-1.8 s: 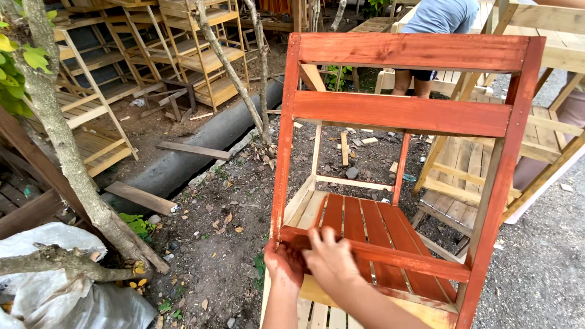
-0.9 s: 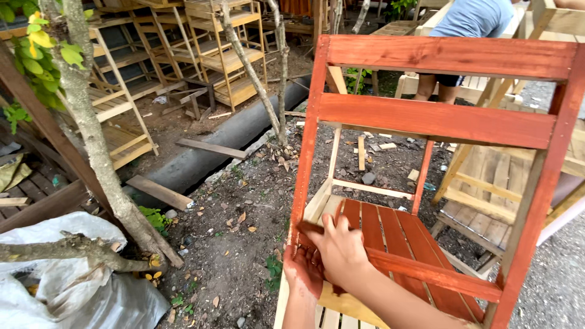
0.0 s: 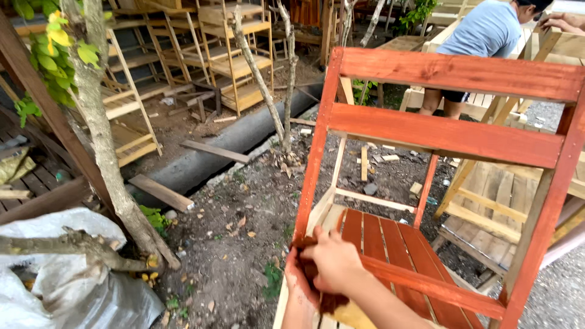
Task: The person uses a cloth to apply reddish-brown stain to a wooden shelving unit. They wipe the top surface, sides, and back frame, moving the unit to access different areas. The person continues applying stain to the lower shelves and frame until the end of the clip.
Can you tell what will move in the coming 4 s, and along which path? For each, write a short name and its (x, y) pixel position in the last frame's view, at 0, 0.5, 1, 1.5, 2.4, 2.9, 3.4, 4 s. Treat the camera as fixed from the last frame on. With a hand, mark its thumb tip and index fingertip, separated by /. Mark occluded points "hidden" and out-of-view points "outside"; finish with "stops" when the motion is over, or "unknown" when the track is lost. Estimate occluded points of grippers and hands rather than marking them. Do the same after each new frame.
reddish-brown stained cloth: (316, 274) (319, 262) (321, 258) (286, 194) (291, 229) (287, 254) (293, 224) (288, 252)
left hand: (293, 248)/(310, 239) (303, 246)/(314, 239) (316, 276)/(311, 239) (296, 179)/(276, 165) (295, 220)/(281, 203) (287, 243)/(273, 230) (296, 207)/(281, 197) (289, 228)/(275, 219)
right hand: (320, 279)/(305, 258) (324, 271)/(334, 234) (320, 280)/(325, 224) (302, 261)/(311, 230) (305, 264)/(323, 230) (311, 250)/(330, 229) (316, 250)/(330, 227) (317, 253)/(330, 225)

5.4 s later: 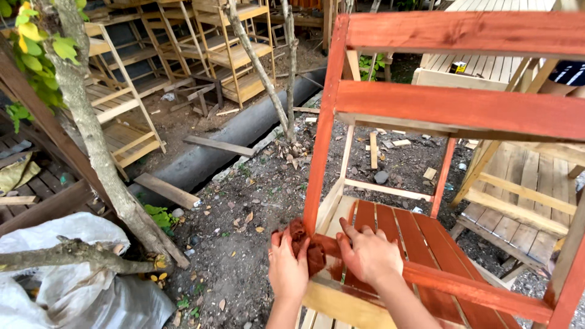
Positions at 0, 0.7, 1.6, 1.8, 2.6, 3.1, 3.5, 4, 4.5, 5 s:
reddish-brown stained cloth: (303, 247) (302, 243) (293, 294) (295, 257) (289, 299) (293, 218) (289, 281) (307, 248) (364, 253) (338, 257)
left hand: (306, 241)/(290, 226) (304, 231)/(292, 221) (299, 293)/(288, 268) (306, 252)/(291, 227) (294, 300)/(281, 273) (301, 220)/(286, 196) (291, 276)/(282, 258) (313, 256)/(301, 239) (364, 251)/(352, 211) (312, 228)/(312, 208)
right hand: (339, 237)/(343, 219) (341, 231)/(342, 221) (340, 233)/(342, 216) (338, 233)/(340, 216) (334, 233)/(337, 215) (330, 235)/(333, 216) (329, 239)/(333, 218) (374, 204)/(362, 197) (371, 211)/(368, 201) (329, 268)/(338, 228)

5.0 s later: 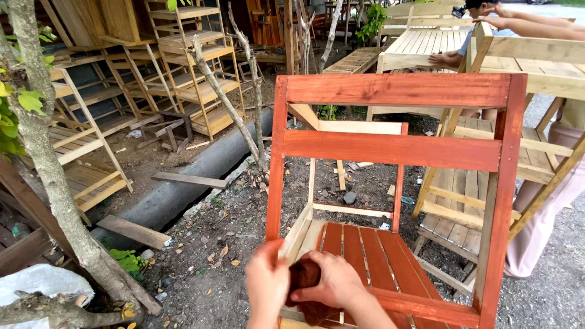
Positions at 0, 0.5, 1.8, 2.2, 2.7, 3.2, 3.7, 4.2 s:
reddish-brown stained cloth: (308, 285) (301, 290) (288, 205) (288, 216) (292, 228) (289, 229) (293, 229) (291, 235)
left hand: (281, 258)/(280, 238) (267, 206)/(261, 200) (272, 199)/(269, 178) (272, 203)/(272, 179) (272, 204)/(272, 178) (276, 205)/(273, 179) (276, 199)/(274, 173) (276, 201)/(272, 173)
right hand: (299, 298)/(307, 256) (301, 279)/(303, 265) (284, 183)/(286, 172) (288, 178)/(288, 169) (287, 172)/(287, 170) (286, 171)/(287, 170) (292, 166)/(291, 164) (283, 181)/(287, 166)

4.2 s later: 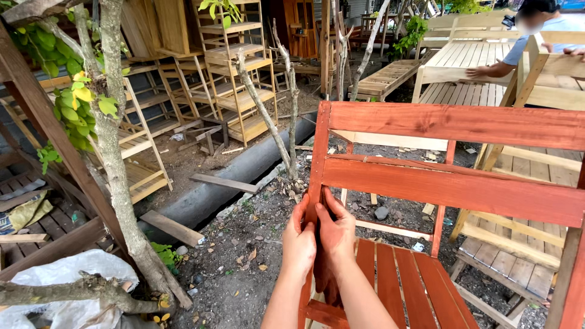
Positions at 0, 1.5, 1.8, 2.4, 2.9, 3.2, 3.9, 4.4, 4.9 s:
reddish-brown stained cloth: (323, 260) (331, 270) (325, 243) (332, 264) (337, 259) (319, 232) (329, 284) (353, 244) (259, 261)
left hand: (310, 224)/(307, 195) (304, 253)/(299, 243) (307, 252)/(305, 244) (313, 250)/(310, 238) (308, 246)/(311, 230) (289, 229)/(302, 222) (298, 234)/(304, 224) (296, 248)/(299, 231) (250, 246)/(261, 233)
right hand: (318, 204)/(323, 188) (338, 243)/(339, 230) (322, 217)/(319, 202) (335, 219)/(326, 207) (344, 230)/(334, 215) (323, 241)/(309, 220) (336, 273)/(322, 261) (392, 196)/(392, 165) (273, 230)/(273, 207)

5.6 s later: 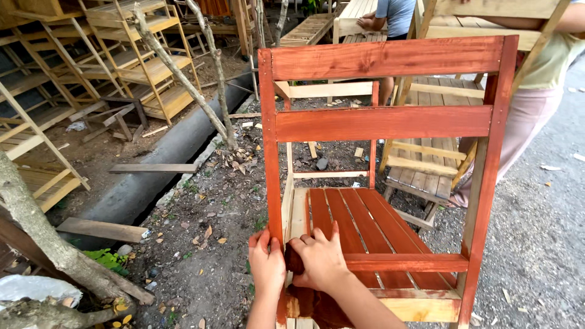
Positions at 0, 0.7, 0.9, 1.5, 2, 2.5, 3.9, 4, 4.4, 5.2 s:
reddish-brown stained cloth: (303, 279) outside (330, 305) outside outside outside outside outside outside outside
left hand: (274, 238)/(268, 226) (203, 293)/(153, 255) (278, 289)/(229, 274) outside outside outside outside outside outside outside
right hand: (300, 284)/(296, 243) outside/(358, 287) (358, 304)/(357, 265) outside outside outside outside outside outside outside

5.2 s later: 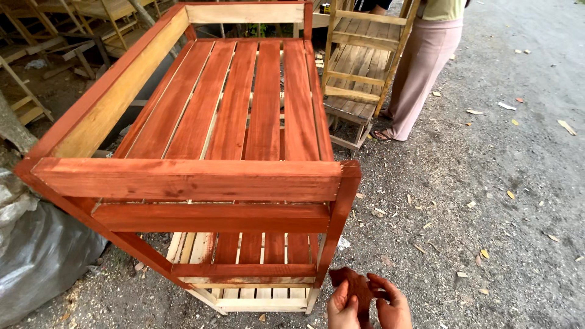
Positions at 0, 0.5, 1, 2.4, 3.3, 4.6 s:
reddish-brown stained cloth: (356, 291) (307, 293) (304, 282) (313, 253) (316, 253) (298, 268)
left hand: (361, 292)/(358, 268) (283, 291)/(285, 267) (298, 273)/(295, 259) (323, 257)/(324, 251) (332, 260)/(326, 241) (314, 285)/(311, 261)
right hand: (375, 302)/(369, 277) (335, 310)/(330, 288) (321, 285)/(328, 268) (355, 292)/(344, 255) (344, 279)/(341, 252) (358, 303)/(346, 280)

